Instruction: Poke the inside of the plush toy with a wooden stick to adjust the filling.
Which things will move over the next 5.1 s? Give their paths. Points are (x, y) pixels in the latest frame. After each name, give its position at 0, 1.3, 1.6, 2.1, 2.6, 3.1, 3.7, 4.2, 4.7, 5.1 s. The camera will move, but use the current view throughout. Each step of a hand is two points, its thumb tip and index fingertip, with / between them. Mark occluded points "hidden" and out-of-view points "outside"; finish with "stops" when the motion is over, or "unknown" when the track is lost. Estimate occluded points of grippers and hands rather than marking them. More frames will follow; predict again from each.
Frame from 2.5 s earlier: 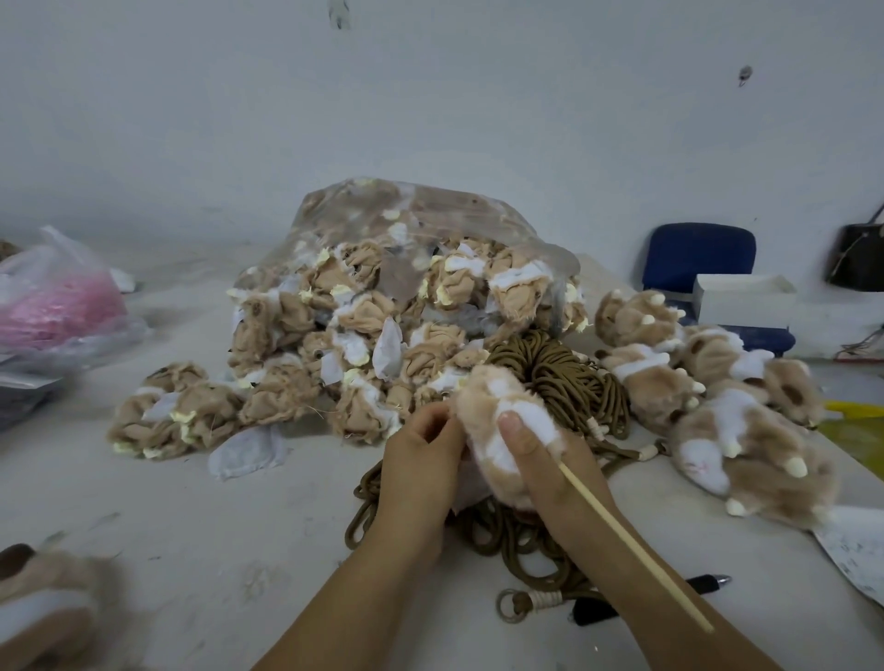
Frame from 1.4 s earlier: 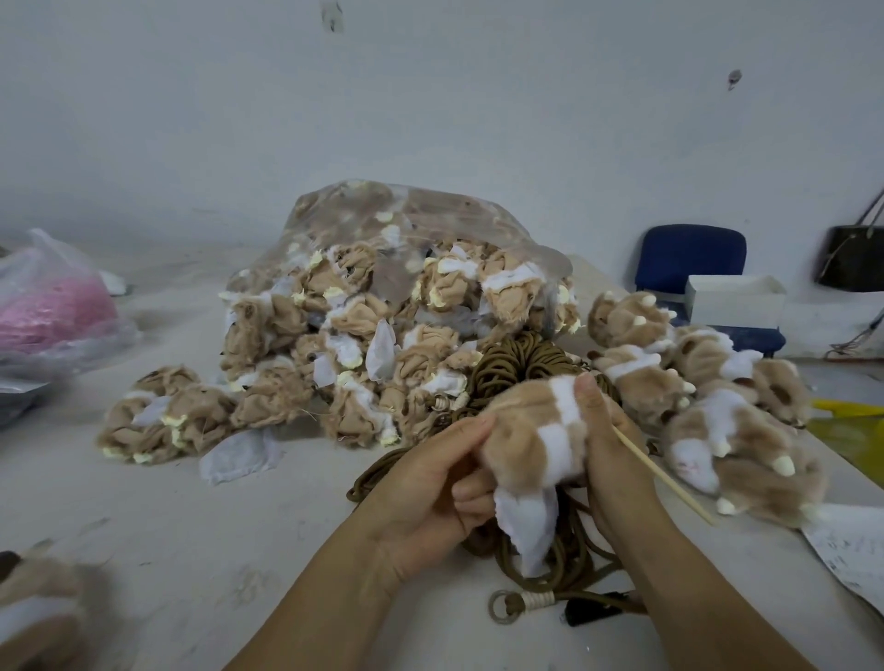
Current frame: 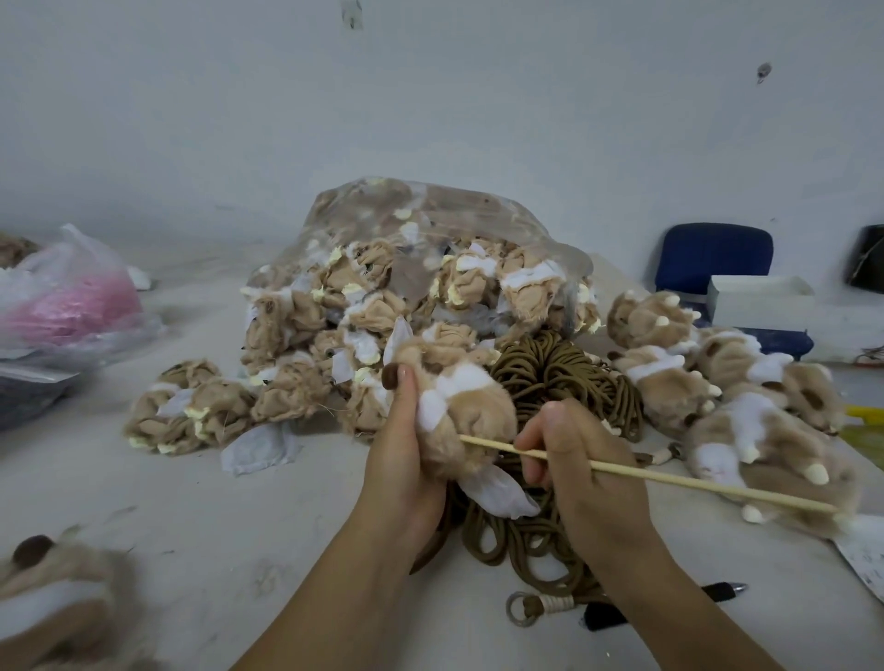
tan and white plush toy: (459, 415) (447, 419) (459, 412) (451, 411) (469, 414) (436, 393) (510, 416) (497, 422) (506, 405) (474, 391)
thin wooden stick: (646, 475) (647, 471) (630, 474) (676, 456) (624, 439) (653, 456) (635, 481) (610, 491) (583, 483) (598, 481)
left hand: (409, 365)/(456, 369) (385, 385)/(432, 388) (399, 389)/(450, 388) (388, 388)/(433, 384) (435, 380)/(484, 391) (390, 377)/(443, 370) (451, 387)/(438, 420) (504, 421)/(498, 432) (522, 425)/(512, 440) (462, 391)/(480, 382)
right hand: (552, 409)/(520, 450) (581, 406)/(521, 459) (562, 403)/(516, 430) (614, 390)/(547, 421) (574, 374)/(533, 407) (597, 379)/(550, 402) (542, 403)/(546, 433) (516, 416)/(515, 429) (523, 426)/(550, 441) (505, 423)/(502, 431)

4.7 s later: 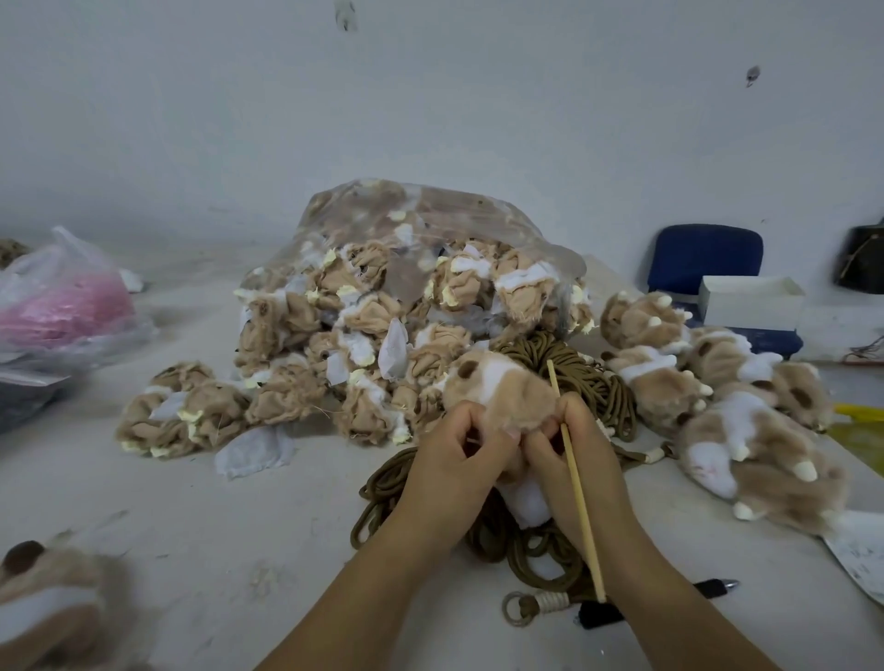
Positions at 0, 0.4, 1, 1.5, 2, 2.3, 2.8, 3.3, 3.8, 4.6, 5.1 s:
tan and white plush toy: (500, 404) (469, 390) (494, 423) (434, 401) (457, 392) (460, 395) (470, 393) (449, 387) (486, 408) (459, 405) (467, 405)
thin wooden stick: (576, 480) (591, 478) (581, 470) (640, 432) (615, 429) (573, 437) stops
left hand: (515, 423)/(506, 438) (456, 391)/(475, 382) (483, 394)/(523, 412) (381, 378)/(452, 374) (421, 378)/(469, 376) (474, 386)/(515, 403) (503, 395)/(527, 399) (429, 382)/(443, 387) (467, 376)/(476, 382) (435, 374)/(455, 369) (439, 370)/(409, 368)
right hand: (517, 425)/(543, 439) (499, 422)/(497, 430) (518, 430)/(518, 411) (636, 372)/(554, 410) (578, 379)/(539, 411) (539, 391)/(509, 419) (558, 386)/(532, 408) (568, 391)/(542, 407) (557, 391)/(526, 412) stops

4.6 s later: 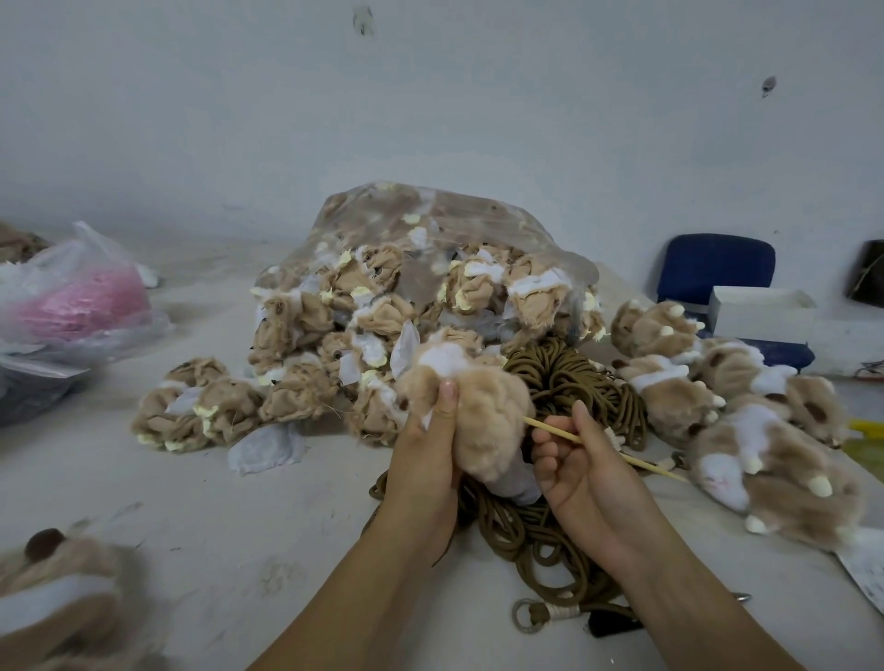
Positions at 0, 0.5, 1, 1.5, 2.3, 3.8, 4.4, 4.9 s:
tan and white plush toy: (472, 410) (481, 410) (484, 426) (477, 422) (458, 403) (476, 393) (482, 399) (475, 398)
thin wooden stick: (587, 441) (588, 440) (583, 446) (567, 432) (512, 428) (517, 432) hidden hidden
left hand: (450, 378)/(469, 373) (454, 374)/(424, 371) (467, 376)/(501, 404) (480, 381)/(494, 401) (456, 377)/(450, 371) (470, 382)/(452, 359) (465, 377)/(464, 358) (419, 377)/(460, 375)
right hand: (572, 400)/(544, 421) (576, 398)/(540, 417) (558, 402)/(522, 425) (588, 391)/(544, 423) (530, 441)/(516, 444) (524, 442)/(542, 476) (521, 444)/(539, 476) (515, 448)/(535, 481)

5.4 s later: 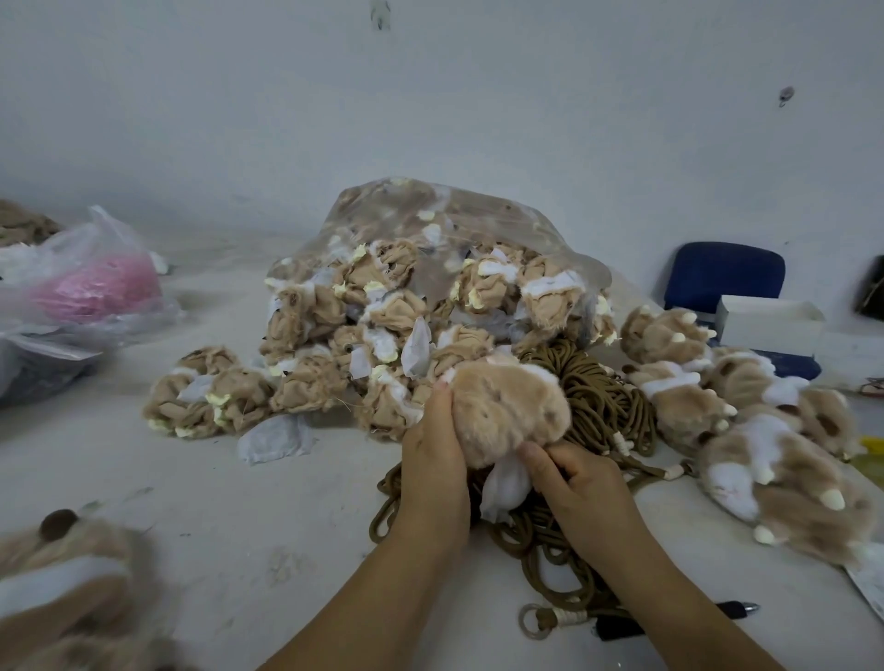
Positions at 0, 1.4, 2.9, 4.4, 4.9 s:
tan and white plush toy: (503, 410) (489, 418) (482, 457) (489, 434) (489, 447)
left hand: (445, 378)/(489, 371) (453, 387)/(475, 395) (462, 383)/(452, 441) (491, 384)/(500, 402) (490, 394)/(489, 414)
right hand: (525, 452)/(537, 489) (531, 456)/(553, 486) (532, 469)/(565, 495) (515, 457)/(526, 491) (537, 462)/(569, 492)

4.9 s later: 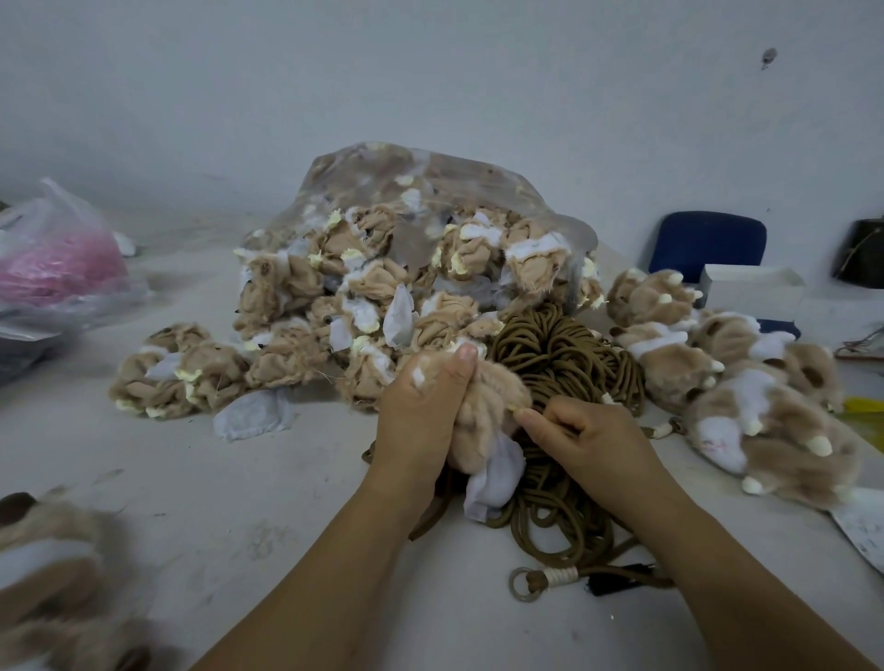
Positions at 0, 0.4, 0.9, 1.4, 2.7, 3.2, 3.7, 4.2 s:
tan and white plush toy: (475, 407) (487, 408) (474, 397) (462, 394) (470, 401) (457, 396) (464, 396) (475, 410)
left hand: (475, 351)/(475, 374) (491, 365)/(507, 412) (440, 340)/(467, 360) (425, 341)/(468, 361) (434, 343)/(472, 359) (412, 346)/(452, 356) (425, 348)/(459, 351) (438, 348)/(480, 363)
right hand: (525, 419)/(559, 450) (508, 414)/(531, 452) (510, 410)/(528, 448) (518, 412)/(521, 432) (525, 411)/(539, 441) (534, 413)/(543, 441) (522, 408)/(539, 443) (525, 408)/(546, 442)

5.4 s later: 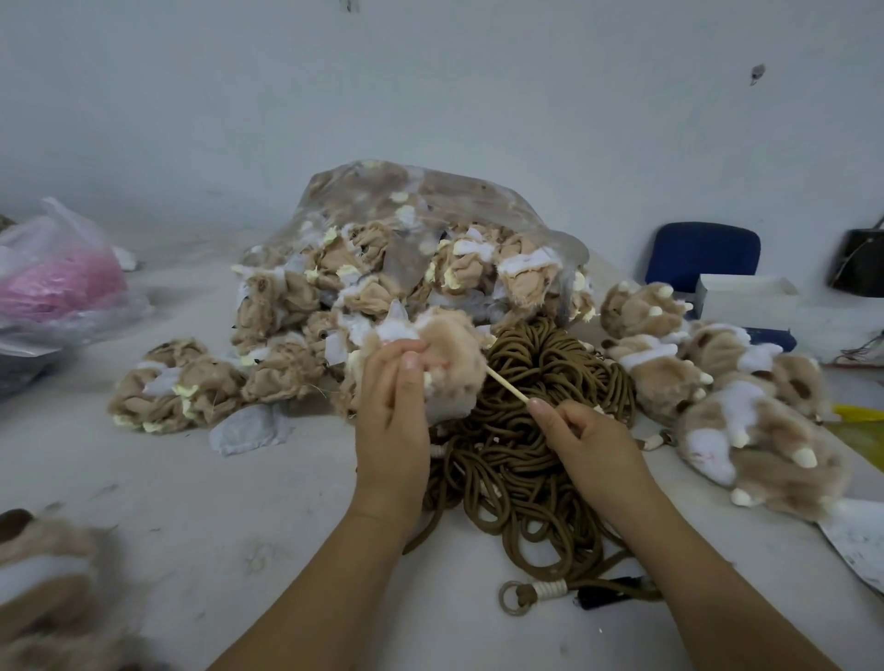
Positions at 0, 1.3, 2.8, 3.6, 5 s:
tan and white plush toy: (434, 362) (438, 396) (467, 415) (467, 421) (465, 429)
thin wooden stick: (514, 390) (520, 401) (528, 414) stops
left hand: (405, 356)/(437, 355) (427, 361)/(423, 371) (468, 374)/(468, 382) (445, 361)/(462, 380) (442, 357)/(467, 390)
right hand: (534, 403)/(561, 448) (545, 412)/(595, 450) (545, 421)/(597, 458) (550, 421)/(609, 455) (550, 419)/(604, 452)

